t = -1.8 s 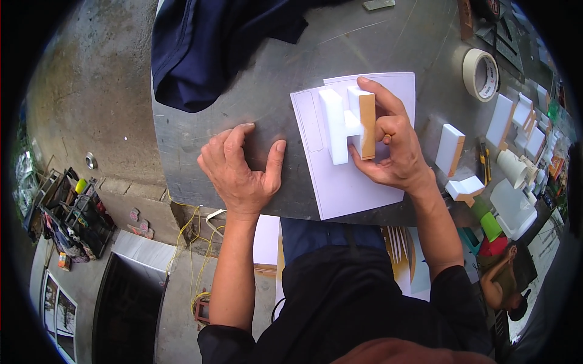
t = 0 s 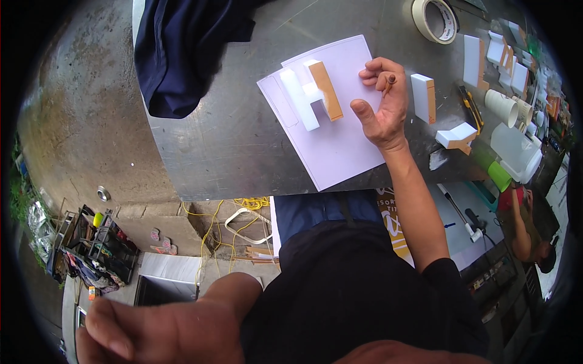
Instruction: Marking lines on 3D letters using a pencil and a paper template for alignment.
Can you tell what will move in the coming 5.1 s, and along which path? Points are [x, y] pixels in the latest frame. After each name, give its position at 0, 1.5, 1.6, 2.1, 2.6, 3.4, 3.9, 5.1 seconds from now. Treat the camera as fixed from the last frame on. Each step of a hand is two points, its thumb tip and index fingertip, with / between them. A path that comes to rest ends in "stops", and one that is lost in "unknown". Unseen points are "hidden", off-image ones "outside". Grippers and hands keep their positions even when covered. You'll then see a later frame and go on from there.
white 3D letter H with brown paper facing: [311, 93] [309, 100] [307, 98] [308, 95] [299, 92] [278, 62] [281, 57] [297, 75]
yellow pencil: [391, 81] [364, 98] [362, 87] [358, 73] [341, 67] [307, 32] [309, 30] [343, 51]
right hand: [340, 104]/[372, 82] [327, 108]/[348, 101] [326, 103]/[342, 89] [326, 98]/[341, 85] [318, 92]/[332, 82] [288, 67]/[298, 52] [286, 60]/[301, 50] [311, 76]/[335, 63]

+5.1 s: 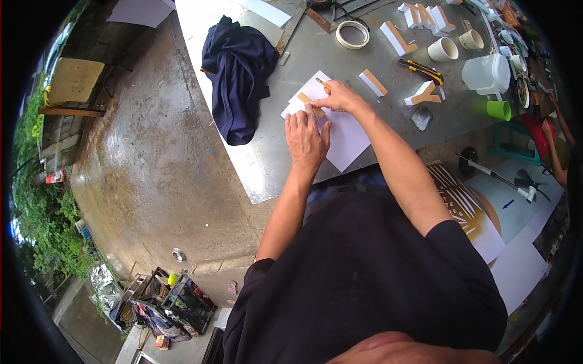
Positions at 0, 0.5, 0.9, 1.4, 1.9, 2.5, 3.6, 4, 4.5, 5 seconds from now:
white 3D letter H with brown paper facing: [303, 107] [302, 111] [300, 114] [291, 120] [303, 113] [303, 113] [314, 126] [316, 130] [317, 130] [318, 126]
yellow pencil: [323, 85] [330, 91] [387, 186] [353, 129] [347, 79] [350, 65] [291, 92] [295, 99] [299, 104] hidden
left hand: [328, 123]/[309, 104] [337, 126]/[306, 107] [334, 123]/[306, 108] [329, 127]/[301, 113] [342, 128]/[309, 111] [347, 127]/[313, 112] [347, 128]/[323, 116] [343, 129]/[324, 117] [344, 126]/[322, 116] [344, 123]/[322, 112]
right hand: [311, 105]/[325, 94] [316, 102]/[334, 103] [409, 167]/[416, 145] [411, 123]/[412, 104] [351, 81]/[353, 83] [347, 66]/[344, 68] [301, 96]/[295, 90] [309, 102]/[304, 96] [311, 101]/[305, 96] [314, 98]/[308, 94]

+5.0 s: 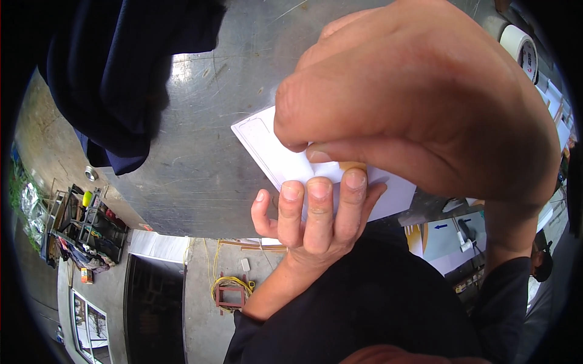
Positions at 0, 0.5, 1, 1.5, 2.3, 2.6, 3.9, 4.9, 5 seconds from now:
white 3D letter H with brown paper facing: [322, 170] [324, 170] [332, 165] [338, 159] [334, 155] [331, 151] [331, 148] [342, 156] [343, 157]
left hand: [375, 184]/[359, 170] [378, 183]/[360, 169] [376, 183]/[362, 168] [379, 184]/[364, 168] [384, 191]/[365, 169] [384, 191]/[364, 166] [383, 189]/[364, 168] [388, 193]/[370, 167] [388, 193]/[371, 167]
right hand: [372, 136]/[369, 119] [364, 139]/[357, 122] [345, 142]/[331, 128] [323, 149]/[307, 126] [306, 121]/[302, 101] [289, 109]/[299, 85] [264, 110]/[280, 72] [302, 141]/[298, 112] [316, 142]/[311, 115]

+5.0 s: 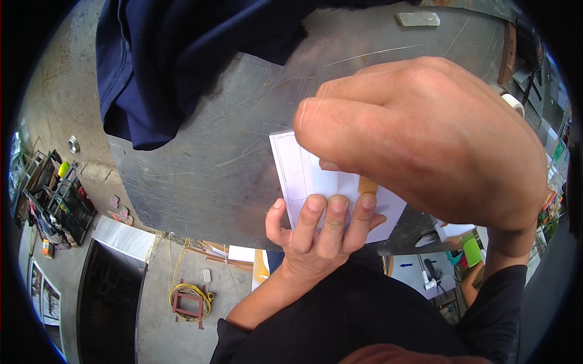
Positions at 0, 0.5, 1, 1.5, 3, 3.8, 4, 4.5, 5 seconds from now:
white 3D letter H with brown paper facing: [344, 183] [340, 179] [340, 175] [332, 177] [316, 174] [304, 175] [300, 177] [293, 179] [298, 175]
yellow pencil: hidden hidden hidden hidden [395, 158] [370, 150] [365, 151] [361, 161] [360, 175]
left hand: [376, 219]/[369, 194] [374, 220]/[367, 195] [375, 218]/[364, 197] [374, 220]/[361, 197] [366, 222]/[346, 193] [351, 229]/[332, 195] [346, 234]/[327, 196] [337, 237]/[326, 200] [343, 235]/[325, 195]
right hand: [347, 165]/[356, 144] [349, 161]/[342, 135] [339, 130]/[351, 107] [345, 132]/[354, 107] [388, 167]/[398, 151] [379, 183]/[391, 154] [372, 187]/[387, 154] [369, 196]/[384, 166] [368, 207]/[380, 179]

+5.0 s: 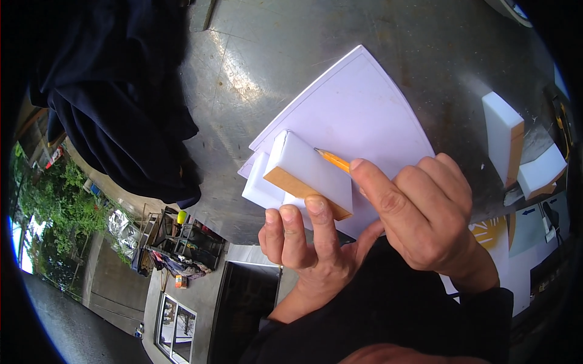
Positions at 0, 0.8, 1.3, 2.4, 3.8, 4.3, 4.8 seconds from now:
white 3D letter H with brown paper facing: [294, 182] [292, 181] [288, 179] [305, 193] [301, 177] [299, 175] [297, 170]
yellow pencil: [341, 163] [368, 187] [368, 191] [407, 229] [377, 209] [384, 209] [390, 205]
left hand: [382, 220]/[317, 195] [387, 218]/[317, 194] [377, 226]/[307, 192] [382, 239]/[318, 186] [372, 261]/[318, 186] [377, 257]/[317, 180] [366, 240]/[304, 174]
right hand: [376, 190]/[362, 159] [396, 214]/[390, 188] [389, 220]/[390, 191] [394, 222]/[405, 219] [371, 193]/[368, 202] [379, 193]/[374, 200] [386, 190]/[382, 194]

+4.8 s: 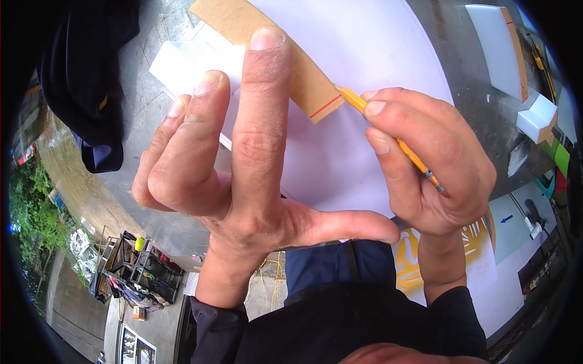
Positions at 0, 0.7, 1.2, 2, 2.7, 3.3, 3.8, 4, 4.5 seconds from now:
white 3D letter H with brown paper facing: [244, 69] [255, 70] [269, 84] [252, 73] [247, 66] [249, 68] [245, 72] stops
yellow pencil: [392, 138] [392, 198] [301, 126] [281, 126] [273, 118] [293, 130] [315, 149] [316, 149] [305, 169]
left hand: [352, 227]/[254, 45] [325, 176]/[293, 45] [300, 158]/[304, 41] [300, 142]/[271, 35] [284, 136]/[260, 39] [298, 155]/[252, 47] [297, 157]/[268, 36] [300, 162]/[267, 38] [306, 163]/[256, 44]
right hand: [380, 125]/[379, 110] [380, 202]/[395, 185] [338, 165]/[298, 156] [295, 188]/[303, 167] [273, 170]/[282, 146] [301, 168]/[295, 158] [319, 178]/[316, 174] [321, 182]/[322, 176] [313, 195]/[309, 196]

